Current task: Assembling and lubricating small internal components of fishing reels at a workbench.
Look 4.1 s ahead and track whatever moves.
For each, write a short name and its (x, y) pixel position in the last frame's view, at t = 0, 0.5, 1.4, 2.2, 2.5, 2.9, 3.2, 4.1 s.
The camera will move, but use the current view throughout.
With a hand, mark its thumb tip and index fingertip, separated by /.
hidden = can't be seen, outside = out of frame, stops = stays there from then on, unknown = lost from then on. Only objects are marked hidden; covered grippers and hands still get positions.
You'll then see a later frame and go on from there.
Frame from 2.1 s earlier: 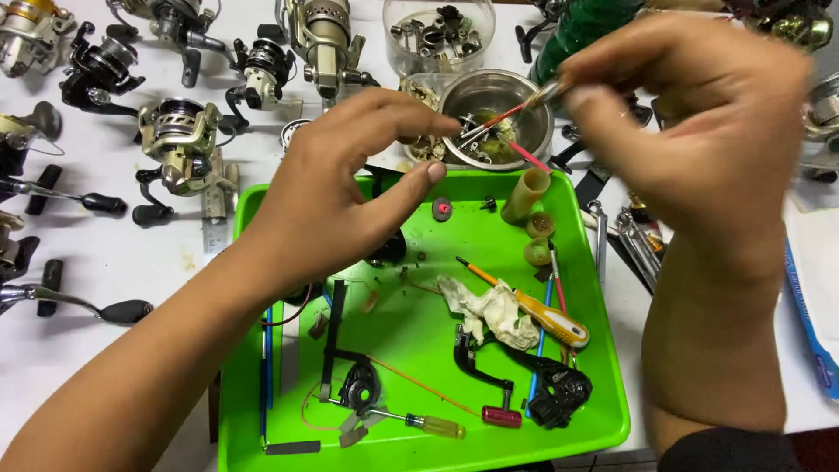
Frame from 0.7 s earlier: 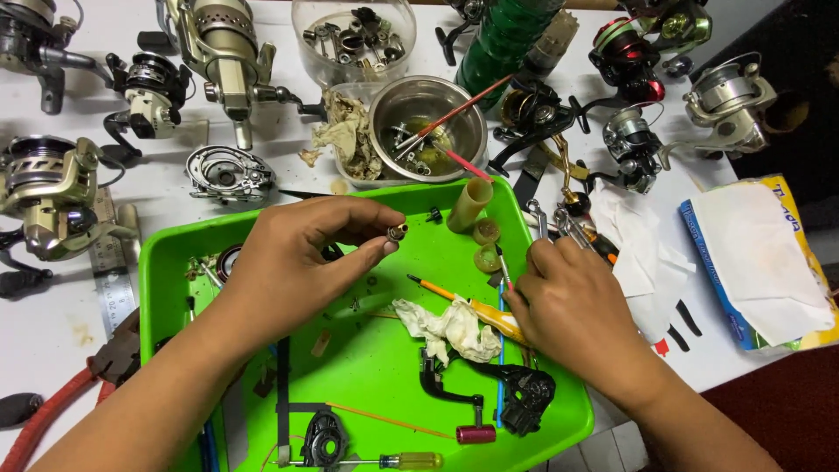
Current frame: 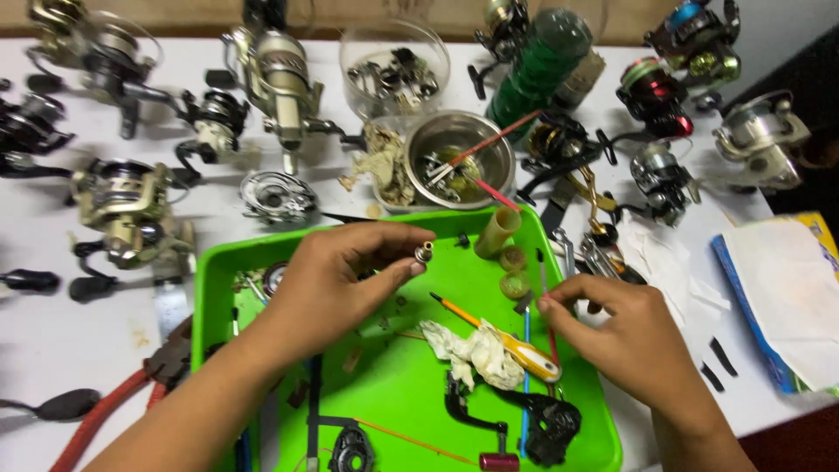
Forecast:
pink-handled paintbrush with silver ferrule: (547, 315) (561, 262) (585, 238) (557, 227) (560, 227) (613, 216) (566, 227) (534, 238)
right hand: (546, 307)/(548, 308) (559, 263)/(584, 241) (556, 247)/(560, 231) (543, 241)/(545, 238) (548, 233)/(552, 223) (598, 223)/(599, 212) (561, 234)/(556, 221) (528, 245)/(526, 233)

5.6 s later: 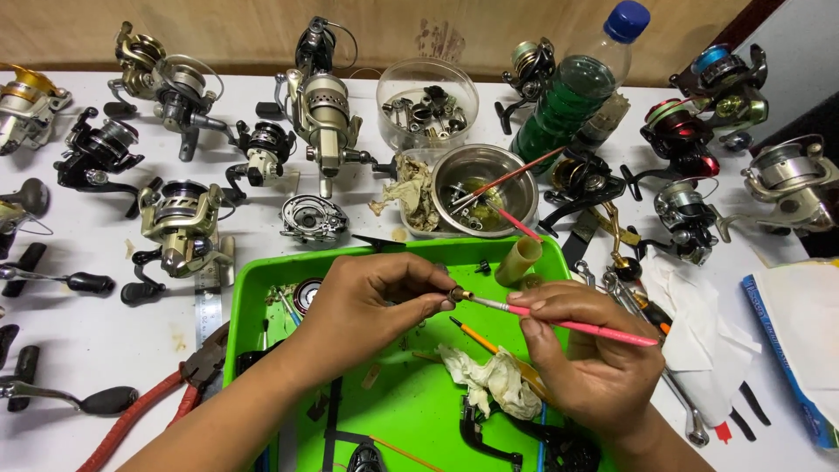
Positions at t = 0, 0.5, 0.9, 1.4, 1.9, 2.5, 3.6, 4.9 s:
pink-handled paintbrush with silver ferrule: (560, 321) (566, 321) (562, 322) (561, 330) (560, 334) (558, 336) (553, 342) (553, 342)
left hand: (450, 303)/(452, 287) (449, 304)/(458, 276) (449, 307)/(456, 264) (453, 308)/(459, 285) (453, 310)/(453, 291) (452, 310)/(450, 290) (451, 311)/(453, 290) (450, 309)/(451, 280)
right hand: (526, 319)/(532, 313) (530, 316)/(540, 309) (529, 319)/(536, 312) (524, 322)/(531, 315) (523, 327)/(528, 321) (522, 328)/(527, 320) (514, 332)/(519, 326) (515, 335)/(523, 327)

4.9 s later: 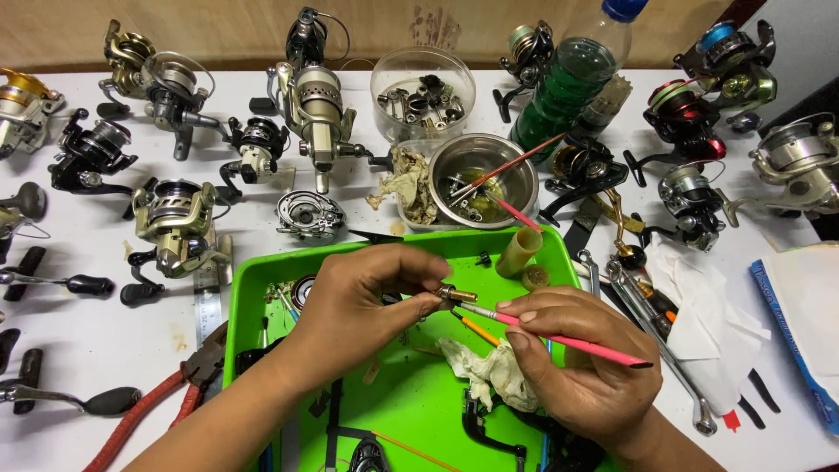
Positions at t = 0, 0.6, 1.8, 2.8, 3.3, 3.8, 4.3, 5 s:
pink-handled paintbrush with silver ferrule: (552, 334) (554, 333) (572, 302) (556, 345) (532, 327) (518, 299) (516, 284) (538, 276)
left hand: (447, 303)/(447, 273) (442, 303)/(435, 287) (435, 299)/(444, 263) (437, 295)/(445, 263) (453, 310)/(451, 270) (465, 326)/(463, 270) (463, 316)/(471, 283) (461, 311)/(461, 288)
right hand: (513, 328)/(521, 319) (516, 326)/(525, 320) (550, 306)/(561, 298) (528, 345)/(530, 337) (497, 302)/(494, 289) (488, 302)/(488, 292) (483, 306)/(474, 296) (515, 291)/(508, 265)

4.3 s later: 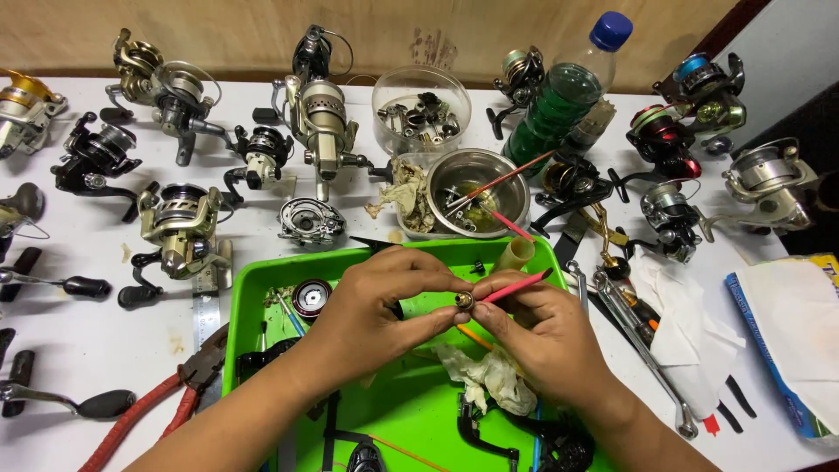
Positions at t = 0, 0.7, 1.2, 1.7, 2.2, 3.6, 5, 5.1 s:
pink-handled paintbrush with silver ferrule: (511, 288) (532, 281) (573, 324) (574, 317) (568, 324) (567, 330) stops
left hand: (463, 317)/(470, 285) (461, 311)/(461, 290) (458, 319)/(461, 297) (459, 320)/(463, 299) (455, 314)/(475, 289) (454, 309)/(456, 295) (452, 307)/(455, 292) (452, 306)/(461, 283)
right hand: (480, 309)/(471, 300) (510, 295)/(503, 271) (547, 324)/(551, 295) (544, 321)/(554, 288) (534, 325)/(547, 292) (530, 326)/(541, 301) (528, 330)/(537, 311) (526, 330)/(535, 311)

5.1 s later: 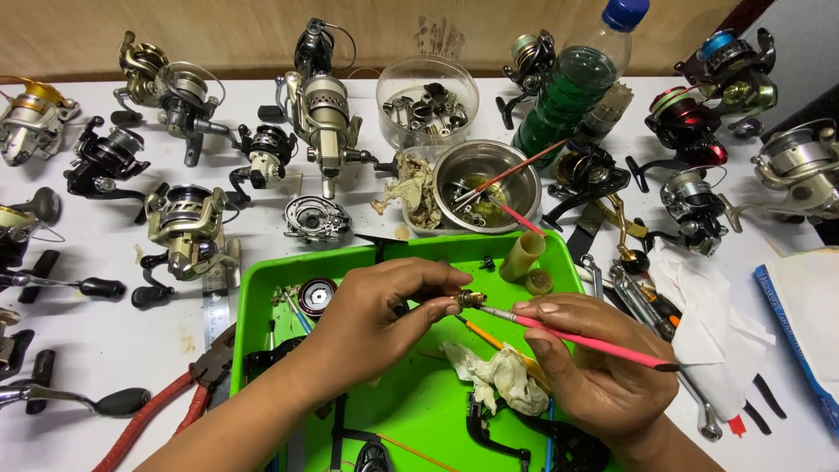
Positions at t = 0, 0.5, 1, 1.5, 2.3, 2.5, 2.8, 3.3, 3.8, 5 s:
left hand: (456, 306)/(465, 281) (457, 307)/(457, 289) (458, 308)/(464, 290) (457, 308)/(463, 285) (456, 309)/(460, 283) (457, 307)/(458, 282) (455, 307)/(462, 276) (455, 307)/(463, 275) (455, 308)/(463, 263) (452, 302)/(460, 283)
right hand: (533, 331)/(543, 311) (530, 333)/(544, 315) (527, 335)/(540, 318) (525, 334)/(534, 316) (522, 333)/(533, 318) (522, 337)/(531, 318) (522, 337)/(531, 321) (522, 339)/(531, 323) (524, 340)/(530, 323) (544, 329)/(554, 310)

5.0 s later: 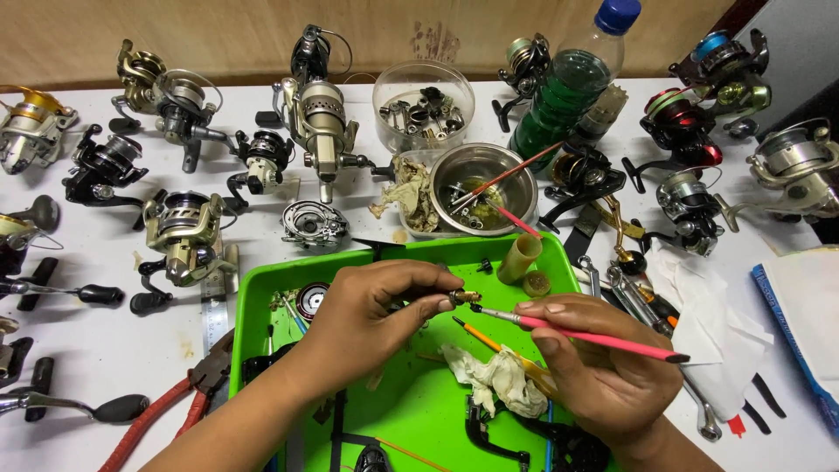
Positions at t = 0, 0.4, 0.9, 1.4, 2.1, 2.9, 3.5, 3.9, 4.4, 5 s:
small brass pinion gear with bearing: (464, 296) (461, 292) (465, 290) (469, 296) (461, 300) (454, 279) (454, 278) (452, 287) (451, 288) (453, 281)
pink-handled paintbrush with silver ferrule: (578, 334) (565, 336) (563, 329) (520, 318) (528, 319) (597, 365) (582, 362) (568, 361) hidden hidden
left hand: (449, 305)/(456, 285) (448, 302)/(458, 281) (448, 307)/(454, 259) (458, 311)/(459, 260) (456, 310)/(455, 285) (448, 294)/(446, 273) (440, 288)/(438, 268) (436, 291)/(428, 257) (437, 291)/(416, 258) (433, 283)/(418, 264)
right hand: (540, 331)/(550, 311) (527, 331)/(532, 317) (528, 318)/(524, 307) (491, 313)/(484, 297) (493, 308)/(487, 295) (582, 378)/(579, 357) (600, 372)/(564, 353) (583, 345)/(577, 314) (436, 303)/(448, 274) (448, 296)/(455, 272)

